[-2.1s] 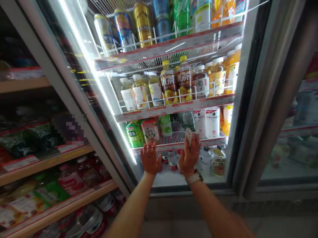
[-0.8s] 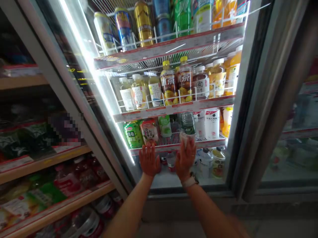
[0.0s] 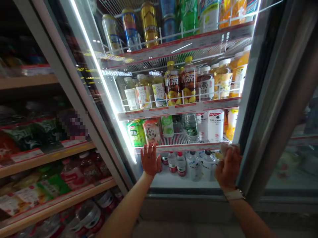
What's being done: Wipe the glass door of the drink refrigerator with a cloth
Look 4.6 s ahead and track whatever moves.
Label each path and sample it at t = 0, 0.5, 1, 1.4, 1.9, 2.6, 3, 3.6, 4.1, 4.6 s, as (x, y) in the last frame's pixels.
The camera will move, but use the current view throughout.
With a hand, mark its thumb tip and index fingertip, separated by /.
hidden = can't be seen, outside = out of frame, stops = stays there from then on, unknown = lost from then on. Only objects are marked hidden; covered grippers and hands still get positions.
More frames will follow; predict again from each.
white cleaning cloth: (227, 151) (185, 141) (185, 144) (238, 147) (165, 153) (242, 146) (198, 140) (187, 149) (238, 148) (167, 150)
right hand: (219, 160)/(227, 149) (179, 151)/(183, 140) (189, 155)/(181, 145) (230, 157)/(237, 146) (166, 159)/(160, 153) (230, 157)/(238, 145) (190, 152)/(195, 140) (189, 160)/(180, 150) (223, 156)/(234, 146) (164, 160)/(163, 150)

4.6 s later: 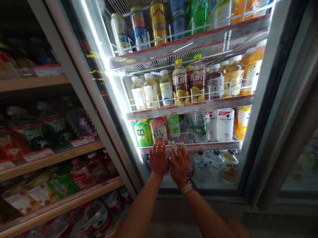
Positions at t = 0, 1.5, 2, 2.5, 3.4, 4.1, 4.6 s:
white cleaning cloth: (176, 149) (155, 147) (141, 140) (133, 174) (145, 136) (150, 146) (154, 147)
left hand: (168, 155)/(164, 145) (161, 154)/(154, 140) (150, 145)/(143, 135) (140, 172)/(126, 170) (151, 142)/(149, 132) (156, 153)/(154, 143) (153, 156)/(155, 145)
right hand: (173, 160)/(173, 149) (173, 155)/(169, 142) (167, 150)/(156, 143) (167, 151)/(156, 144) (167, 149)/(156, 142) (168, 149)/(157, 142) (170, 148)/(157, 142)

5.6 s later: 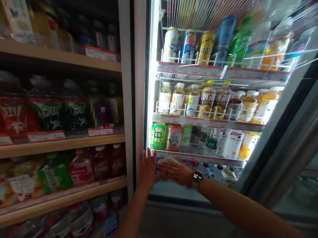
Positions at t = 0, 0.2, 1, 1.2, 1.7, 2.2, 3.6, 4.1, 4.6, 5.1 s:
white cleaning cloth: (169, 163) (169, 155) (166, 147) (174, 126) (169, 166) (164, 146) (175, 166) (194, 165) (260, 163) (196, 160)
left hand: (161, 170)/(155, 152) (160, 172)/(154, 154) (163, 174)/(155, 155) (169, 169)/(158, 151) (167, 165)/(158, 149) (169, 167)/(158, 148) (168, 167)/(157, 149) (181, 163)/(179, 150) (196, 151)/(197, 139) (190, 150)/(195, 139)
right hand: (168, 175)/(158, 171) (169, 165)/(158, 163) (169, 155)/(158, 152) (175, 136)/(163, 132) (177, 172)/(166, 169) (170, 155)/(160, 147) (180, 174)/(170, 168) (197, 173)/(192, 165) (245, 167)/(262, 160) (194, 169)/(194, 156)

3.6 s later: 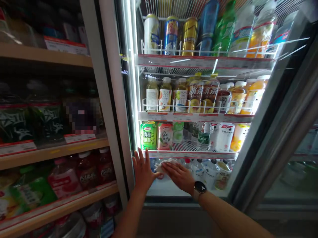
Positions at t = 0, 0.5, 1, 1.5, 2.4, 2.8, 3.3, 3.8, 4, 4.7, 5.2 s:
white cleaning cloth: (166, 166) (186, 163) (250, 154) (187, 158) (240, 155) (179, 155) (234, 156) (246, 159) (212, 152) (227, 158) (243, 162)
left hand: (160, 167)/(146, 151) (172, 163)/(167, 150) (187, 148)/(186, 136) (181, 148)/(184, 137) (177, 156)/(176, 145) (171, 156)/(171, 146) (174, 157)/(171, 145) (174, 157)/(172, 145) (173, 157)/(172, 145) stops
right hand: (172, 174)/(162, 168) (190, 171)/(184, 163) (237, 160)/(252, 152) (186, 167)/(184, 154) (225, 161)/(241, 153) (179, 165)/(177, 153) (225, 163)/(231, 151) (228, 162)/(244, 155) (202, 160)/(213, 151) (220, 166)/(225, 156) (226, 166)/(241, 158)

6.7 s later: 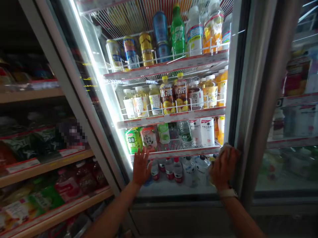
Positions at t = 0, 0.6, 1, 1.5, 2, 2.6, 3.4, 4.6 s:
white cleaning cloth: (227, 152) (159, 154) (143, 159) (140, 158) (192, 143) (197, 139) (140, 158) (178, 143)
left hand: (149, 162)/(147, 153) (132, 156)/(124, 147) stops
right hand: (216, 160)/(225, 149) (154, 165)/(153, 153) (140, 169)/(135, 158) (139, 168)/(131, 158) (184, 154)/(187, 141) (183, 147)/(194, 136) (145, 168)/(133, 159) (168, 154)/(173, 142)

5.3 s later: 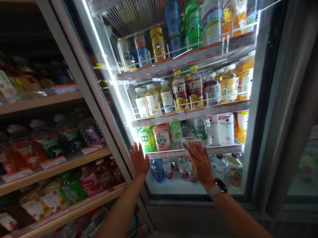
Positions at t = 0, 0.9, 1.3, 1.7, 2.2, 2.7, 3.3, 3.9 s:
white cleaning cloth: (192, 146) (213, 141) (168, 148) (164, 151) (253, 143) (220, 137) (159, 155) (250, 151)
right hand: (194, 158)/(186, 146) (202, 150)/(208, 138) (163, 158)/(160, 146) (170, 162)/(158, 152) (243, 151)/(250, 138) (203, 147)/(214, 135) (162, 166)/(152, 157) (239, 159)/(248, 145)

